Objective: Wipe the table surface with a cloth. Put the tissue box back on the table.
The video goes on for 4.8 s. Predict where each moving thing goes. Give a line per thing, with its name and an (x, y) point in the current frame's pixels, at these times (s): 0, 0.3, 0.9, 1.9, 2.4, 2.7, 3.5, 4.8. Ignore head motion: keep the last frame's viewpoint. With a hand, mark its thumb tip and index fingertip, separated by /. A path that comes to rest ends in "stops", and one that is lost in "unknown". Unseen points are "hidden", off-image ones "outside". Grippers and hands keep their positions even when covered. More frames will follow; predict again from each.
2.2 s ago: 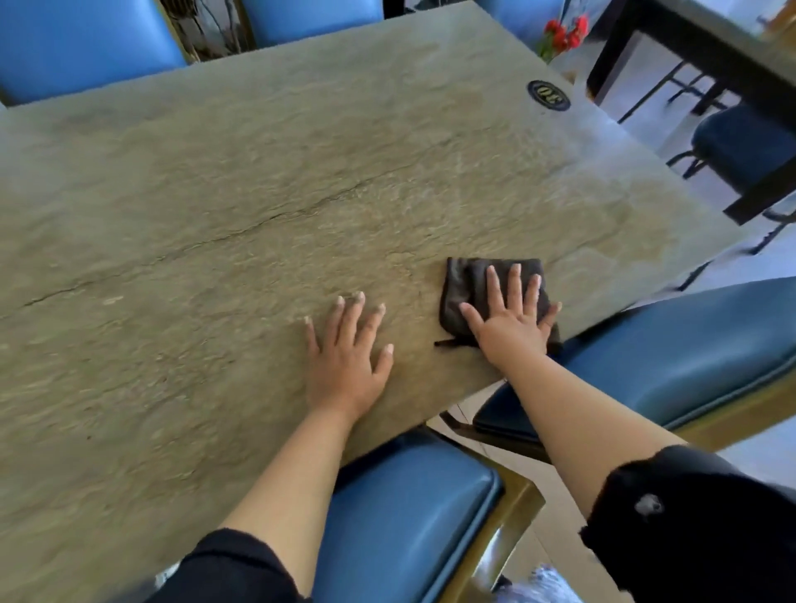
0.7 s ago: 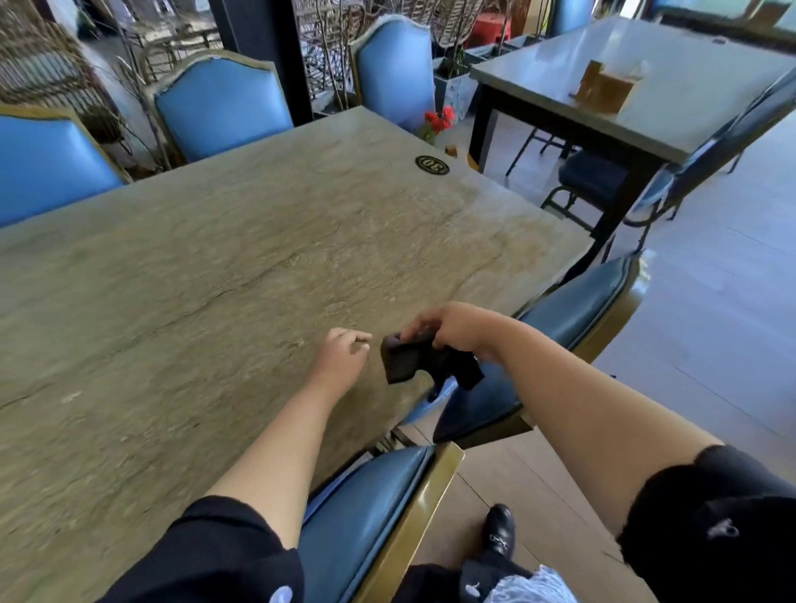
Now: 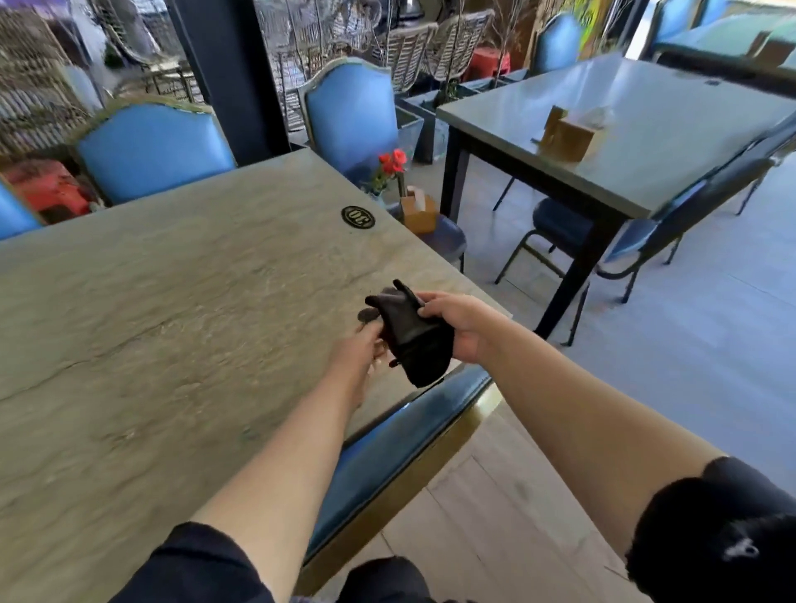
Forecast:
dark brown cloth: (413, 333) (432, 307) (481, 251) (423, 232) (399, 258) (406, 247) stops
left hand: (385, 320)/(393, 318) (413, 282)/(417, 283) (470, 217)/(470, 218) (421, 227)/(402, 222) (392, 261)/(375, 253) (396, 236)/(389, 232) (413, 209)/(407, 209) (409, 225)/(380, 245)
right hand: (422, 317)/(397, 303) (436, 268)/(428, 284) (485, 234)/(480, 237) (436, 216)/(426, 210) (412, 239)/(403, 238) (434, 219)/(431, 217) (435, 213)/(428, 188) (438, 249)/(413, 189)

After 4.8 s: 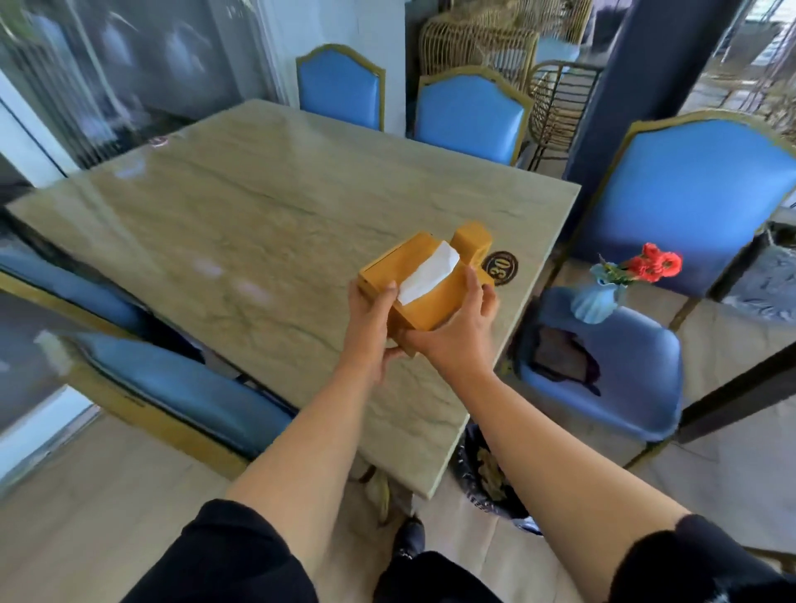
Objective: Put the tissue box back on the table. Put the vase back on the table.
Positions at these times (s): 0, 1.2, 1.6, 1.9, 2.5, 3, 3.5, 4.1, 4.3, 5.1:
wooden tissue box: (423, 283) (237, 210) (246, 185) (263, 169) (274, 168) (270, 167) stops
left hand: (394, 280)/(377, 276) (206, 208)/(217, 211) (217, 182)/(228, 181) (236, 162)/(246, 165) (251, 148)/(262, 152) (234, 153)/(244, 160) (228, 163)/(231, 170) (273, 219)/(277, 216) (306, 247)/(314, 243) (558, 281)/(577, 278)
right hand: (399, 330)/(468, 263) (174, 223)/(253, 194) (195, 192)/(258, 172) (222, 177)/(272, 160) (242, 178)/(275, 160) (257, 192)/(279, 176) (260, 197)/(272, 183) (289, 253)/(287, 239) (329, 301)/(322, 283) (594, 329)/(604, 314)

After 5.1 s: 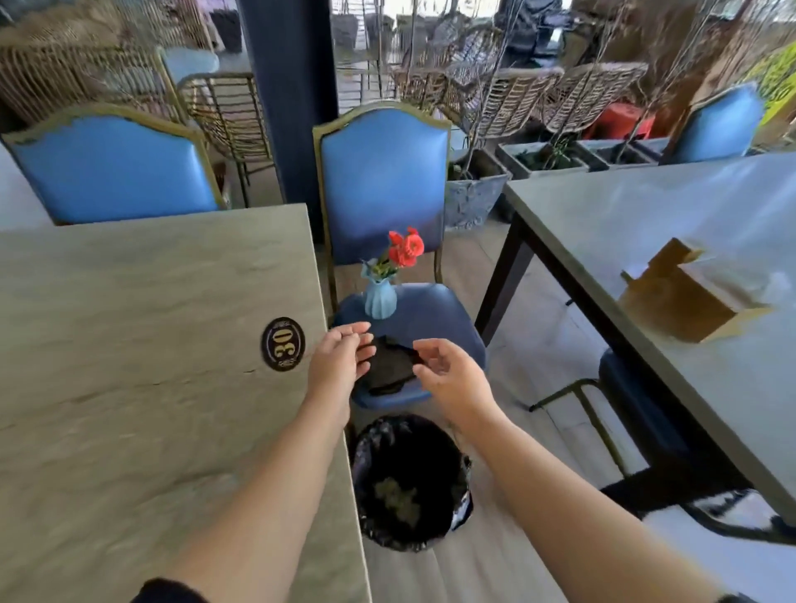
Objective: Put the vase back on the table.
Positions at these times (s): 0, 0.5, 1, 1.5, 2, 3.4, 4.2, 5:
blue vase with red flowers: (383, 285) (383, 285) (383, 285) (392, 272) (397, 235) outside outside outside
left hand: (353, 338)/(368, 327) (379, 307)/(389, 296) (373, 316)/(365, 308) (375, 312)/(367, 297) (380, 291)/(373, 272) outside outside outside
right hand: (414, 367)/(411, 346) (419, 308)/(429, 284) (396, 312)/(405, 284) (390, 307)/(393, 286) (395, 290)/(398, 258) outside/(5, 432) outside outside

